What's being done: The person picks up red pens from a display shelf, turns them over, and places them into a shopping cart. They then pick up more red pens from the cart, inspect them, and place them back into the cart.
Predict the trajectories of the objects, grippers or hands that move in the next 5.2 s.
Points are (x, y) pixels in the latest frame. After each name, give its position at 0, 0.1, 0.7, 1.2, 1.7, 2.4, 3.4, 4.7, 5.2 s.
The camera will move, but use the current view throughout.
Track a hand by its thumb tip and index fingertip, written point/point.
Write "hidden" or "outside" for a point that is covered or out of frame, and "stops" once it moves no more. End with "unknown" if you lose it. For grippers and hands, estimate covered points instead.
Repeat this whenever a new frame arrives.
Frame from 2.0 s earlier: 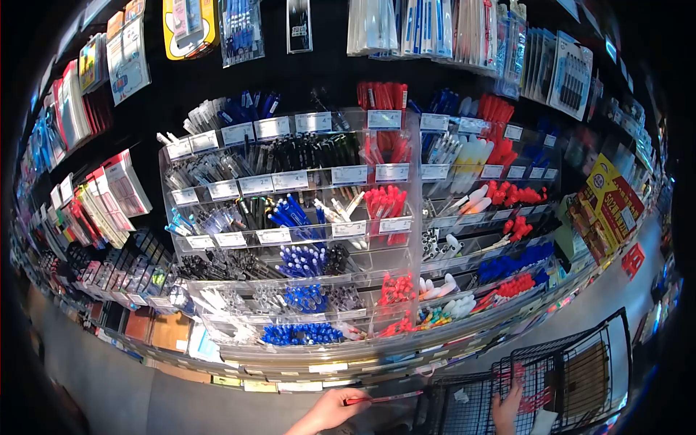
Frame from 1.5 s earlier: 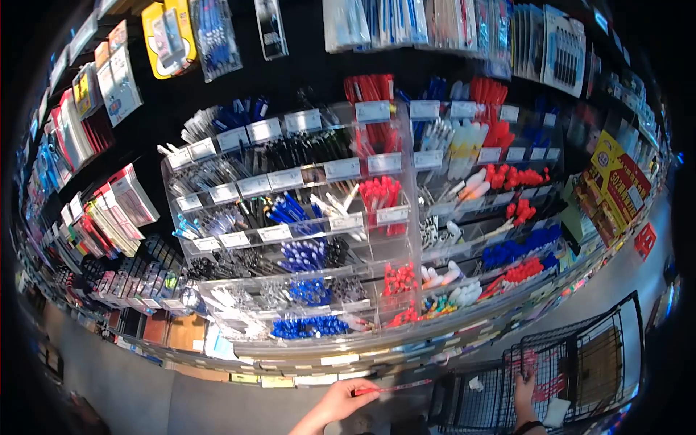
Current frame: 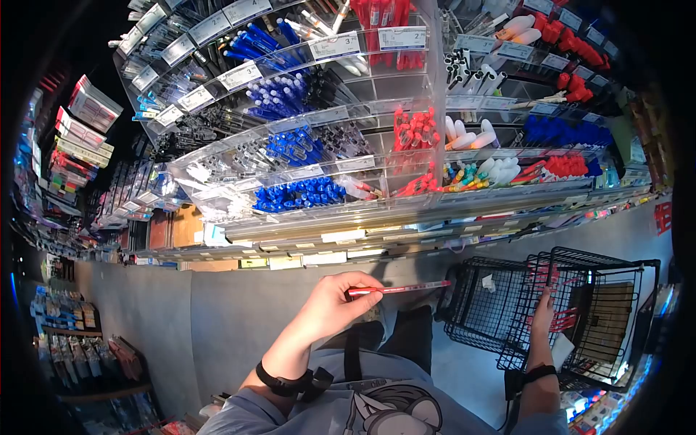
bunch of red pens: (398, 288) (394, 281) (453, 250) (562, 272) (590, 281) (580, 291) (573, 294) (561, 298) (569, 301)
red pen: hidden hidden hidden hidden hidden hidden hidden (544, 328) (573, 309)
left hand: (378, 298)/(379, 292) (376, 292)/(377, 286) (436, 259)/(439, 247) (555, 266)/(557, 261) (593, 280)/(590, 284) (583, 285)/(581, 286) (579, 289)/(574, 292) (568, 298)/(563, 297) (576, 301)/(570, 301)
right hand: (547, 288)/(542, 298) (546, 289)/(544, 299) (547, 292)/(541, 299) (584, 297)/(581, 287) (585, 303)/(577, 303) (542, 329)/(537, 337) (576, 312)/(572, 314) (547, 323)/(543, 330) (573, 311)/(571, 314)

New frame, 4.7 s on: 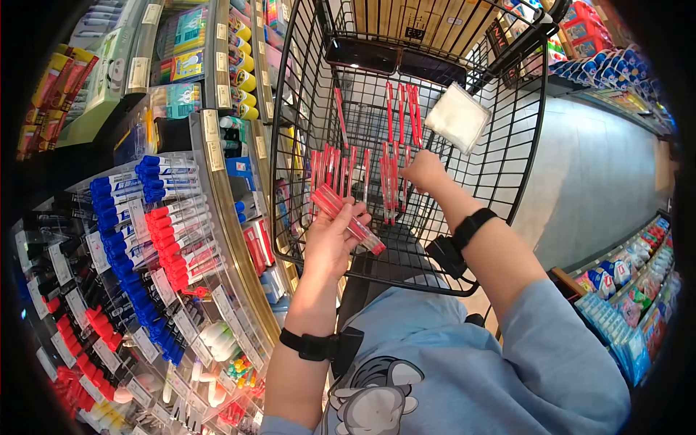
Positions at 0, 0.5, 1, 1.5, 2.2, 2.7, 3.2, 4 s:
bunch of red pens: (348, 220) (352, 217) (324, 221) (334, 218) (357, 216) (358, 214) (342, 212) (329, 212)
red pen: (407, 179) (368, 204) hidden hidden hidden hidden hidden hidden
red pen: hidden hidden hidden hidden (394, 189) (390, 182) (353, 201) hidden
left hand: (349, 205)/(349, 200) (353, 203)/(354, 198) (312, 205)/(320, 201) (328, 203)/(333, 199) (353, 194)/(357, 194) (357, 194)/(359, 192) (327, 193)/(340, 187) (308, 202)/(310, 191)
right hand: (400, 175)/(412, 176) (372, 208)/(378, 205) (385, 179)/(397, 176) (389, 175)/(403, 174) (392, 182)/(399, 183) (386, 184)/(395, 180) (370, 199)/(369, 192) (383, 195)/(378, 199)

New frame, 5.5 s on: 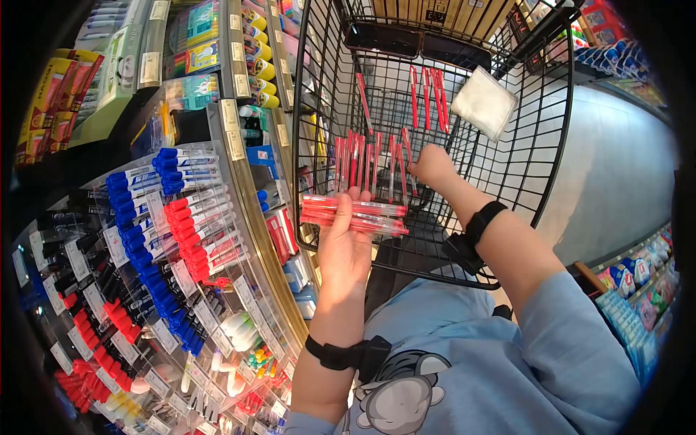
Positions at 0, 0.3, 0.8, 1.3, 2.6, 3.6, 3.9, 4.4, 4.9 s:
bunch of red pens: (355, 214) (359, 212) (359, 207) (339, 207) (363, 212) stops
red pen: (410, 161) (408, 151) (364, 195) hidden hidden hidden hidden hidden hidden
red pen: (402, 174) (402, 174) (402, 174) (399, 172) (373, 196) (374, 202) (382, 203) stops
left hand: (339, 198)/(341, 191) (348, 194)/(351, 189) (350, 189)/(351, 181) (318, 196)/(321, 188) (359, 193)/(366, 180) (354, 197)/(365, 183) stops
right hand: (409, 171)/(422, 164) (412, 166)/(419, 162) (386, 199)/(387, 191) (404, 167)/(415, 165) (369, 191)/(370, 186) (371, 188)/(363, 190) (373, 186)/(361, 187) (374, 195)/(361, 191) (372, 193)/(365, 191)

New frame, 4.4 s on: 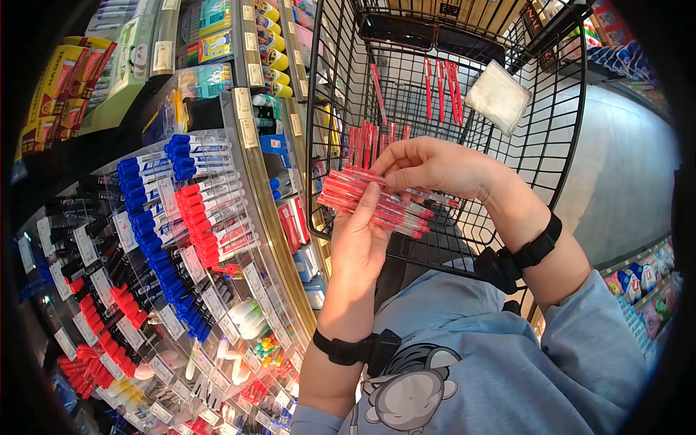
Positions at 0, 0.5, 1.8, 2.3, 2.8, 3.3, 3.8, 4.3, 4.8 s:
bunch of red pens: (374, 203) (376, 204) (362, 216) (365, 208) (364, 211) (357, 218) (351, 228) (357, 219) (353, 219)
red pen: hidden hidden (395, 171) (383, 199) (375, 198) (367, 207) hidden hidden hidden
red pen: (373, 152) (373, 152) (373, 152) (373, 152) (373, 152) (373, 152) (385, 156) (336, 211) (330, 208)
left hand: (371, 183)/(373, 173) (367, 184)/(376, 172) (353, 196)/(356, 191) (349, 189)/(365, 181) (348, 190)/(364, 182) (341, 201)/(346, 195) (337, 212)/(337, 201) (343, 196)/(356, 187) (332, 195)/(347, 189)
right hand: (388, 182)/(375, 178) (386, 180)/(379, 178) (390, 159)/(390, 160) (370, 194)/(381, 194) (366, 193)/(376, 193) (379, 154)/(385, 156) (389, 152)/(402, 151) (366, 199)/(373, 197) (357, 205)/(370, 198)

